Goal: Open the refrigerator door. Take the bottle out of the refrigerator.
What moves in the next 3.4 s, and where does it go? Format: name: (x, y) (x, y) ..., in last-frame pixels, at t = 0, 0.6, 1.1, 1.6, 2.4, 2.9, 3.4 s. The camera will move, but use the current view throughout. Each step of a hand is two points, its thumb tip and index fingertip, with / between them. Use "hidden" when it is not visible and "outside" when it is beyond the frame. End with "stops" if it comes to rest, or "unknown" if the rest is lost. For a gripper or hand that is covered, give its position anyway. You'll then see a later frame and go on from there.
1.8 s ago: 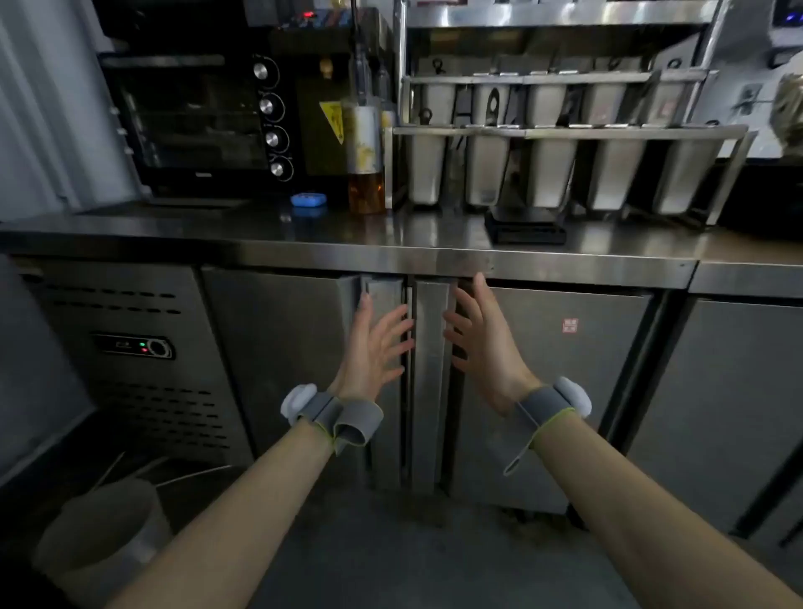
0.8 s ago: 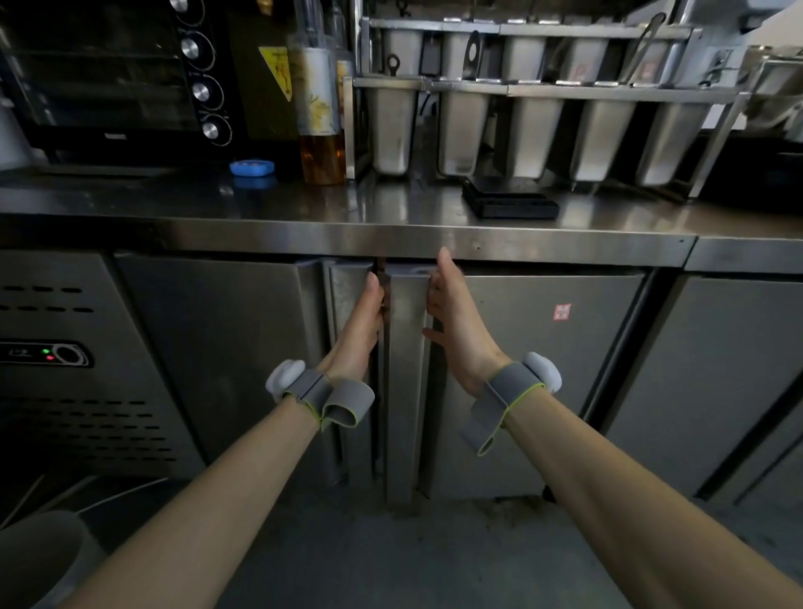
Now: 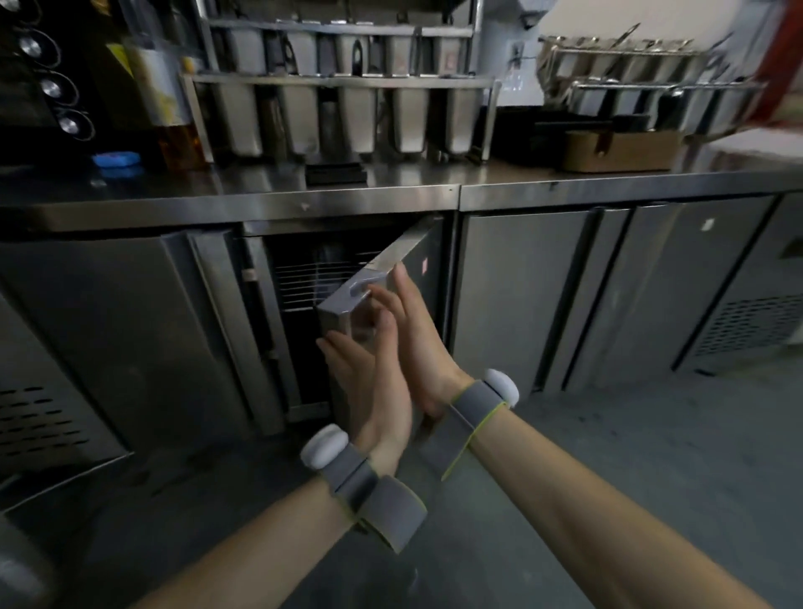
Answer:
stainless steel refrigerator door with pink sticker: (389, 345) (476, 363) (480, 352) (497, 342) stops
left hand: (380, 311)/(330, 327) (698, 319)/(589, 315) (651, 276)/(656, 282) (409, 241)/(416, 255) (316, 295)/(332, 303) (314, 287)/(328, 297) (324, 299)/(333, 306)
right hand: (388, 269)/(345, 296) (638, 260)/(599, 265) (703, 214)/(642, 217) (503, 210)/(467, 215) (383, 274)/(378, 280) (369, 270)/(368, 276) (357, 287)/(347, 288)

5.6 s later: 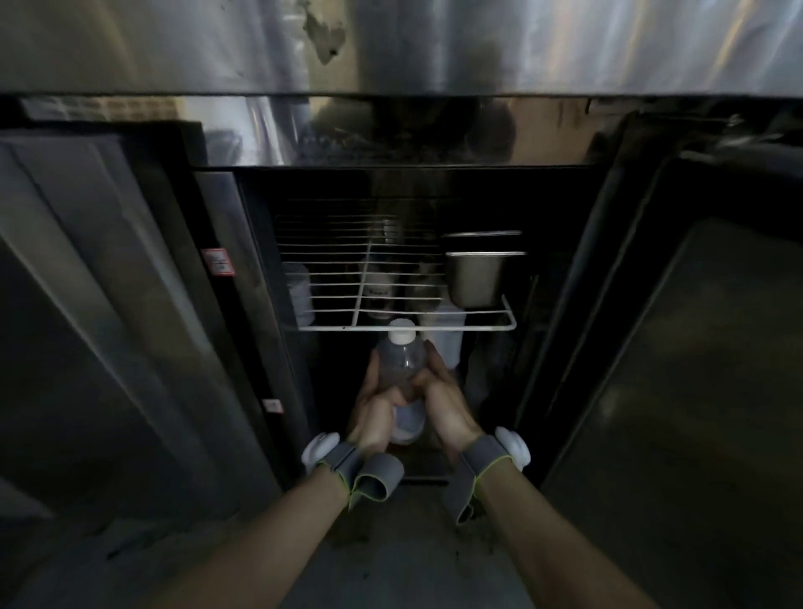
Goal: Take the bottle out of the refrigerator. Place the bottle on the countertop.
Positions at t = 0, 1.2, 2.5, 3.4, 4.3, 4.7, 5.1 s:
clear plastic bottle with white cap and blue label: (403, 383) (367, 314) hidden hidden hidden outside outside
right hand: (418, 381)/(419, 341) (504, 131)/(508, 2) unknown

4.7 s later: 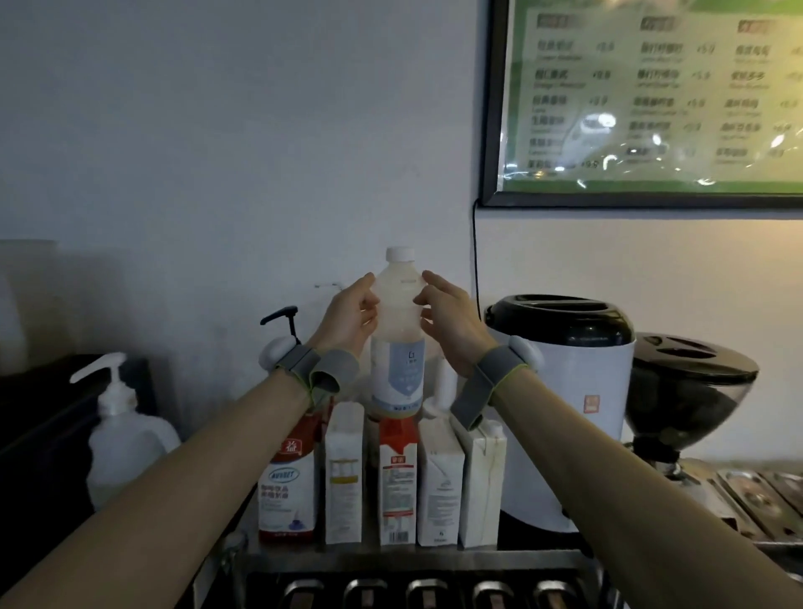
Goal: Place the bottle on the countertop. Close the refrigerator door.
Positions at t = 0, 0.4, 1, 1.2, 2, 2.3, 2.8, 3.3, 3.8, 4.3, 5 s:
left hand: (377, 280)/(373, 302) (377, 291)/(376, 311) (376, 298)/(377, 311) (376, 299)/(383, 303) (364, 300)/(358, 296) (358, 292)/(352, 291) (336, 311)/(347, 314) (361, 583)/(401, 515) unknown
right hand: (420, 303)/(425, 279) (412, 310)/(418, 290) (410, 316)/(417, 293) (411, 312)/(417, 289) (395, 295)/(413, 285) (403, 283)/(419, 278) (421, 294)/(433, 292) outside/(553, 486) unknown

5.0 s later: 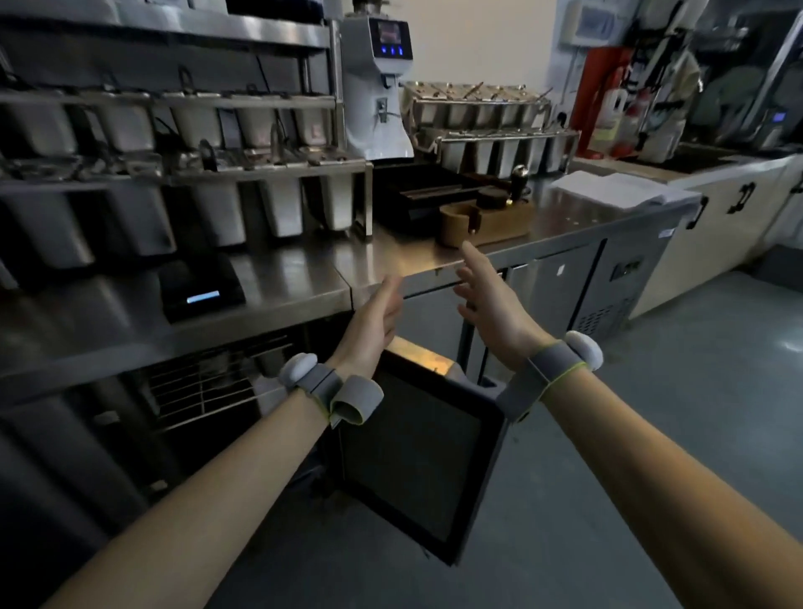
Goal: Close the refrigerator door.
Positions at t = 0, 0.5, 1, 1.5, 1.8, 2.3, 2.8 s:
stainless steel refrigerator door with pink sticker: (414, 450) (414, 450) (377, 474) (284, 473) (280, 439) (276, 418) (254, 435)
left hand: (394, 276)/(402, 276) (405, 339)/(413, 327) (342, 376)/(358, 358) (138, 468)/(166, 452) (104, 452)/(117, 429) (124, 402)/(100, 401) (96, 407)/(113, 396)
right hand: (462, 250)/(466, 249) (478, 320)/(472, 312) (406, 372)/(388, 390) (231, 427)/(222, 448) (166, 426)/(160, 450) (145, 395)/(130, 399) (132, 389)/(124, 405)

